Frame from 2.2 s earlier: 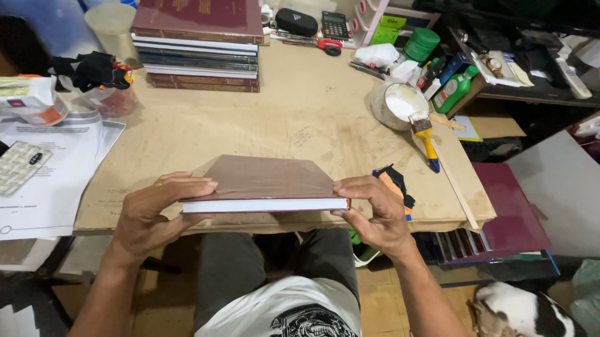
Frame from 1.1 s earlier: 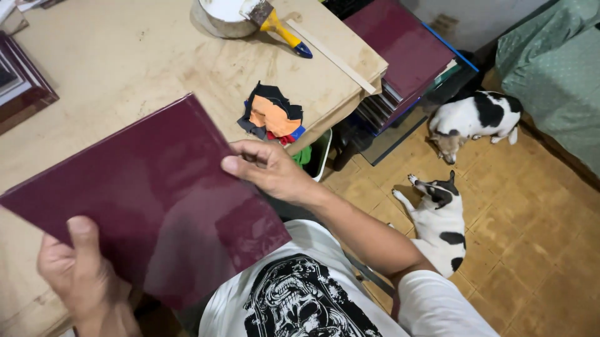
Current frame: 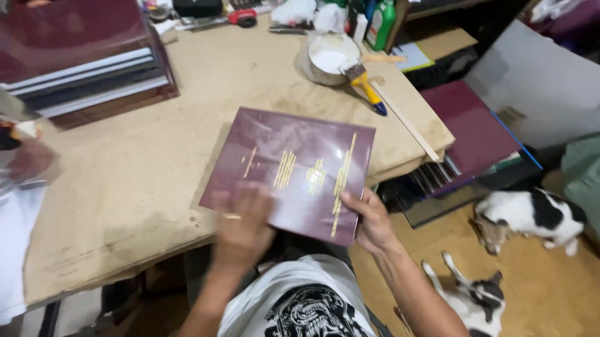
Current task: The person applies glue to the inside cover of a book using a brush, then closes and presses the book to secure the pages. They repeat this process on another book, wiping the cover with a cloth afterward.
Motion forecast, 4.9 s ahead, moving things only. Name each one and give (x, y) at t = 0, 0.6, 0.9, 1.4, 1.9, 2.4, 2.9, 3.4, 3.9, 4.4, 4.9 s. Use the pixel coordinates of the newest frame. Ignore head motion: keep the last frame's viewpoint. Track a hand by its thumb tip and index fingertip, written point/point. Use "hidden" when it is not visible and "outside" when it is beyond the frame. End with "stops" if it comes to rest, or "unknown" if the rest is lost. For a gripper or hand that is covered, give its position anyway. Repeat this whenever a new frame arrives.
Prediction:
maroon hardbound book with gold lettering: (292, 174) (526, 125) (580, 133) (398, 199) (302, 114) (565, 110) (515, 108) (487, 133) (481, 137) (491, 126) (491, 126)
left hand: (269, 216)/(269, 197) (209, 206)/(195, 196) (253, 188)/(243, 168) (332, 195)/(330, 173) (270, 131)/(255, 116) (374, 178)/(361, 138) (253, 186)/(236, 166) (257, 185)/(243, 166) (259, 185)/(243, 168) (280, 182)/(275, 176) (469, 195)/(448, 188)
right hand: (342, 194)/(337, 184) (574, 159)/(563, 148) (598, 191)/(595, 164) (457, 177)/(415, 150) (415, 247)/(403, 205) outside/(579, 152) (549, 143)/(540, 139) (512, 145)/(503, 141) (505, 142)/(496, 143) (547, 186)/(534, 186) (541, 156)/(529, 151)

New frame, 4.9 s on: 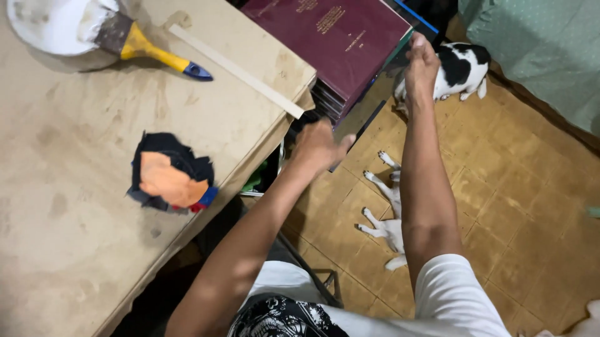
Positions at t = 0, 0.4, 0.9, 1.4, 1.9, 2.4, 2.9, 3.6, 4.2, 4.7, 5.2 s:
maroon hardbound book with gold lettering: (330, 33) (330, 29) (328, 26) (328, 23) (317, 19) stops
left hand: (353, 138)/(331, 134) (350, 102)/(346, 119) (345, 103)/(347, 119) (349, 107)/(345, 119) (332, 105)/(332, 109) unknown
right hand: (421, 38)/(410, 32) (408, 21)/(393, 25) (408, 16)/(401, 35) (430, 18)/(415, 15) (394, 21)/(390, 13) unknown

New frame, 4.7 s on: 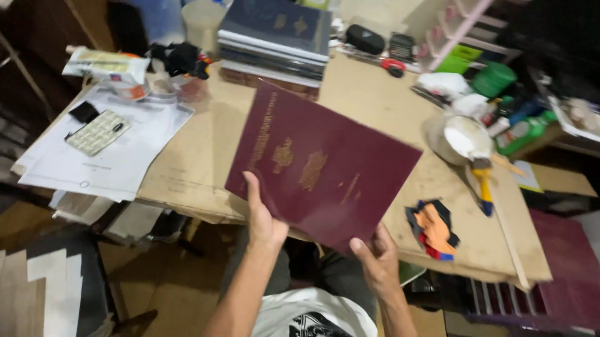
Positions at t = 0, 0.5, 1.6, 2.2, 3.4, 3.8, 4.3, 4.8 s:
maroon hardbound book with gold lettering: (321, 168) (321, 165) (326, 153) (315, 168) (413, 240) (398, 273) (371, 269) (323, 221)
left hand: (246, 174)/(271, 159) (236, 152)/(240, 146) (250, 142)/(266, 129) (238, 156)/(244, 149) (339, 256)/(308, 214) (318, 236)/(298, 182) (297, 216)/(284, 181) (252, 182)/(244, 156)
right hand: (355, 237)/(356, 215) (367, 254)/(355, 235) (353, 261)/(345, 268) (386, 214)/(433, 171) (491, 256)/(522, 241) (485, 282)/(524, 260) (456, 261)/(481, 239) (409, 262)/(389, 243)

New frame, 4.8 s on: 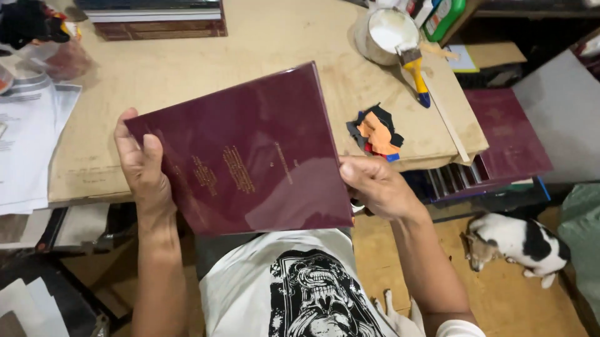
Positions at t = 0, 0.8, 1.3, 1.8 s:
maroon hardbound book with gold lettering: (246, 157) (264, 171) (270, 175) (261, 174)
left hand: (154, 140)/(135, 114) (173, 138)/(153, 112) (188, 138)/(172, 111) (181, 140)/(164, 116)
right hand: (348, 171)/(327, 159) (358, 149)/(334, 120) (343, 114)/(352, 82) (335, 184)/(361, 127)

